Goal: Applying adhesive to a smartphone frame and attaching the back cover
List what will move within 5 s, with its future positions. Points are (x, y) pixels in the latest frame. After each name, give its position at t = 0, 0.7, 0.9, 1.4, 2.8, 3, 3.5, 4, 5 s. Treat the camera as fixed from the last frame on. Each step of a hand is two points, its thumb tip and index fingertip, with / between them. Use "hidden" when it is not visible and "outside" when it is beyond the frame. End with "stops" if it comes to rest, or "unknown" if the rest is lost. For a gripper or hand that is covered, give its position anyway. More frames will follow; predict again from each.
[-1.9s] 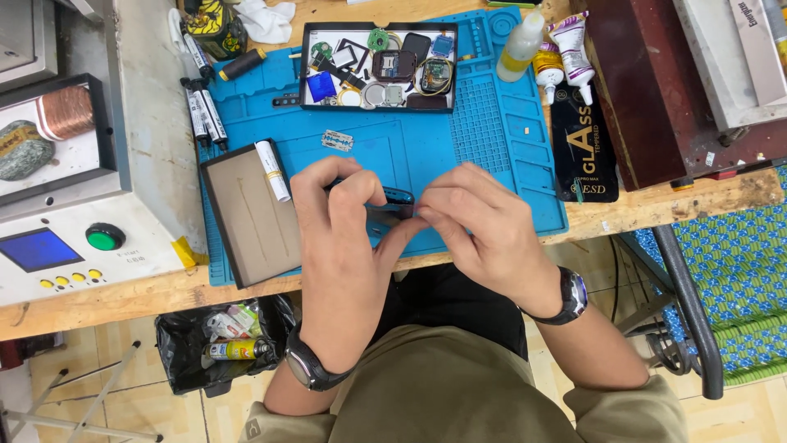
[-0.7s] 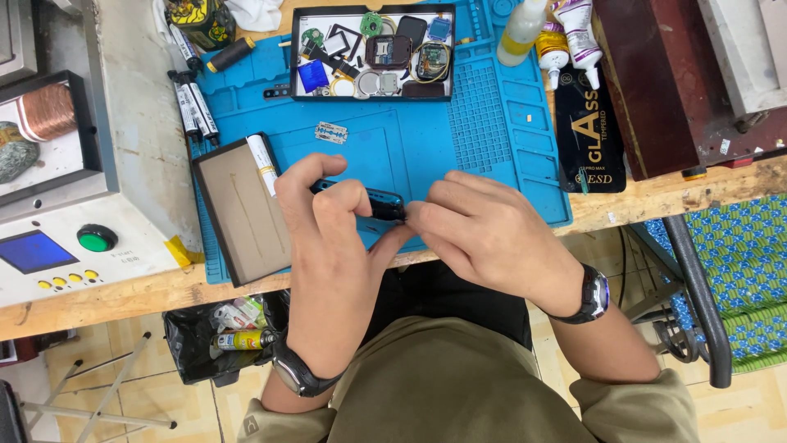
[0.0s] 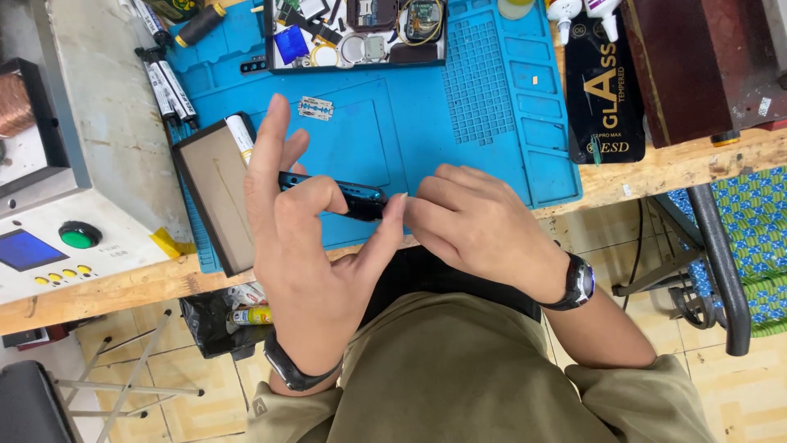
dark blue smartphone with loose back cover: (334, 197) (338, 207) (333, 211) (332, 212) (327, 212) (327, 207) (329, 201) (310, 201) (312, 203)
translucent squeeze bottle with yellow label: (515, 6) (515, 6) (515, 6) (515, 6) (515, 6) (515, 6) (515, 6) (514, 168) (452, 302)
thin translucent plastic pry strip: (393, 209) (395, 214) (391, 216) (392, 217) (390, 217) (394, 215) (428, 227) (406, 221) (410, 225)
left hand: (394, 189)/(338, 211) (392, 201)/(339, 207) (390, 209)/(337, 218) (385, 212)/(338, 213) (382, 207)/(325, 224) (381, 203)/(322, 226) (308, 167)/(253, 176) (289, 176)/(237, 181) (295, 184)/(238, 186)
right hand: (407, 213)/(421, 216) (410, 214)/(412, 211) (405, 212)/(415, 214) (405, 215)/(416, 215) (408, 219)/(420, 225) (408, 217)/(428, 223) outside (499, 163)/(555, 119) (444, 283)/(417, 268)

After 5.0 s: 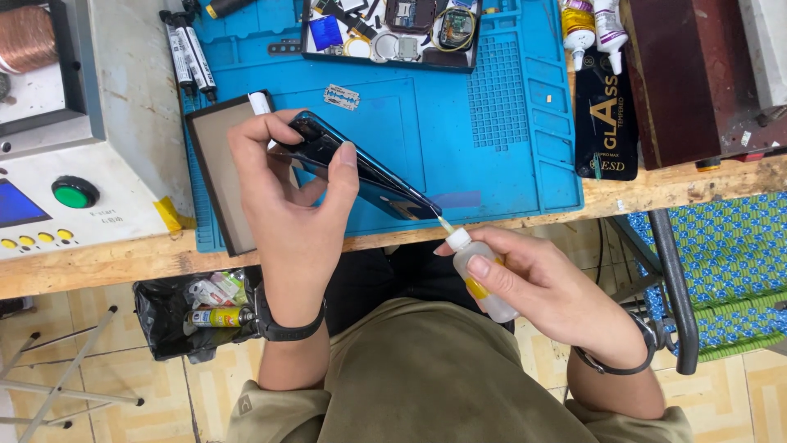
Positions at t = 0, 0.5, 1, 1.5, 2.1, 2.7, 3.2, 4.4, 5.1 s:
dark blue smartphone with loose back cover: (363, 170) (358, 181) (364, 190) (370, 185) (363, 182) (364, 183) (364, 180) (398, 164) (409, 154)
translucent squeeze bottle with yellow label: (484, 279) (591, 21) hidden hidden hidden hidden hidden hidden hidden
thin translucent plastic pry strip: (457, 199) (451, 220) (460, 233) (440, 228) (437, 227) (444, 229) (445, 228) hidden hidden
left hand: (348, 150)/(295, 143) (333, 160)/(281, 152) (336, 170)/(292, 142) (363, 168)/(312, 133) (372, 172)/(316, 137) (374, 169)/(314, 137) (370, 166)/(312, 137) (351, 146)/(339, 145) (490, 209)/(419, 149)
right hand: (473, 264)/(441, 252) (577, 41)/(616, 15) unknown

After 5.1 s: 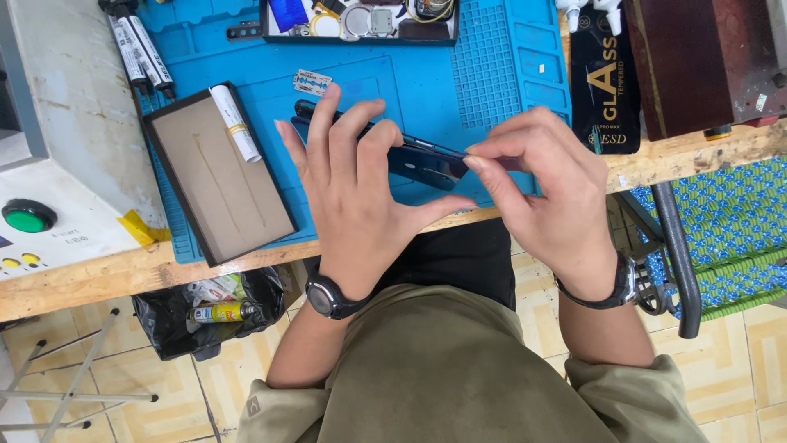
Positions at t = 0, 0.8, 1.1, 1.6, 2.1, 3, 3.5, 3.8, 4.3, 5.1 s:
left hand: (478, 200)/(395, 138) (462, 166)/(432, 158) (464, 165)/(433, 156) (468, 163)/(434, 156) (458, 164)/(432, 160) (453, 163)/(429, 170) (439, 167)/(427, 177) (436, 171)/(426, 177) (437, 174)/(424, 179) (454, 156)/(429, 165)
right hand: (473, 156)/(479, 152) (466, 164)/(468, 162) (463, 166)/(467, 161) (465, 175)/(464, 157) (473, 170)/(477, 168) stops

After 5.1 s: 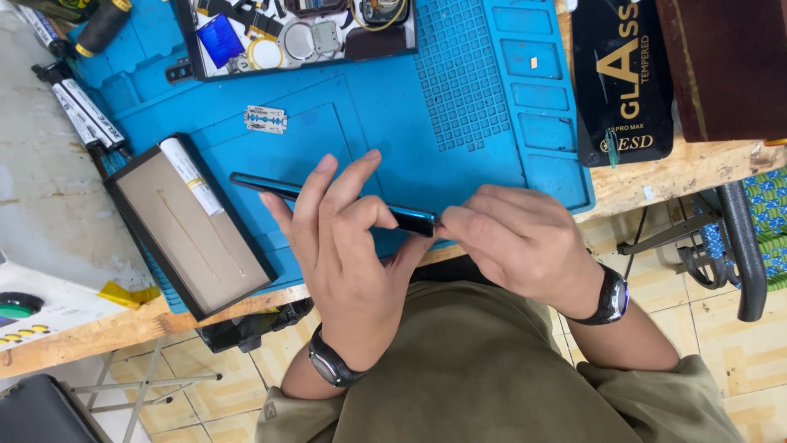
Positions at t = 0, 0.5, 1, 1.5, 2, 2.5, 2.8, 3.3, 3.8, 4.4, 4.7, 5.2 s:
left hand: (419, 207)/(384, 232) (399, 235)/(376, 218) (371, 204)/(376, 219) (387, 212)/(384, 215) (401, 217)/(390, 217) (404, 220)/(389, 220) (405, 219)/(391, 219) (394, 210)/(390, 220) (396, 213)/(389, 219) (394, 213)/(389, 219) (402, 217)/(390, 219) (383, 212)/(379, 191)
right hand: (443, 225)/(448, 216) (441, 221)/(444, 214) (440, 225)/(445, 220) (444, 218)/(449, 221) (444, 218)/(449, 219) (443, 221)/(449, 220) (445, 221)/(448, 221) (444, 222)/(448, 219) (443, 222)/(446, 219) (442, 223)/(446, 220) (444, 223)/(445, 218) (447, 209)/(450, 210)

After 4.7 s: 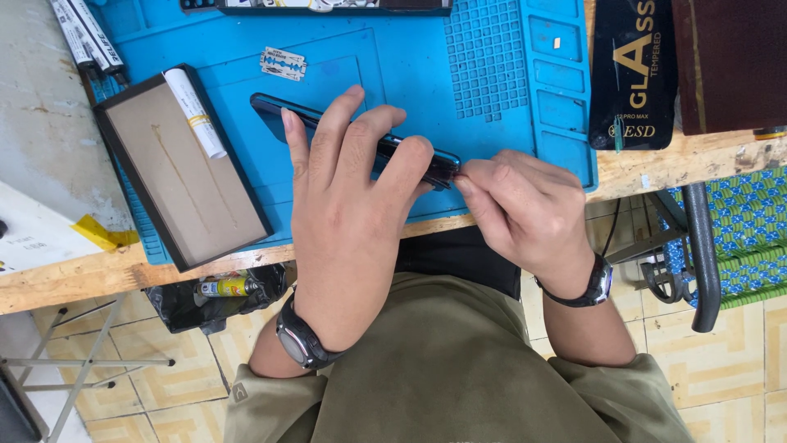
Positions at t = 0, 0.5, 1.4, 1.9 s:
dark blue smartphone with loose back cover: (354, 140) (364, 133) stops
left hand: (422, 170)/(417, 163) (402, 165)/(412, 130) (366, 134)/(407, 124) (375, 134)/(412, 136)
right hand: (464, 179)/(464, 176) (468, 167)/(469, 168) (480, 158)/(482, 170) (488, 144)/(493, 162)

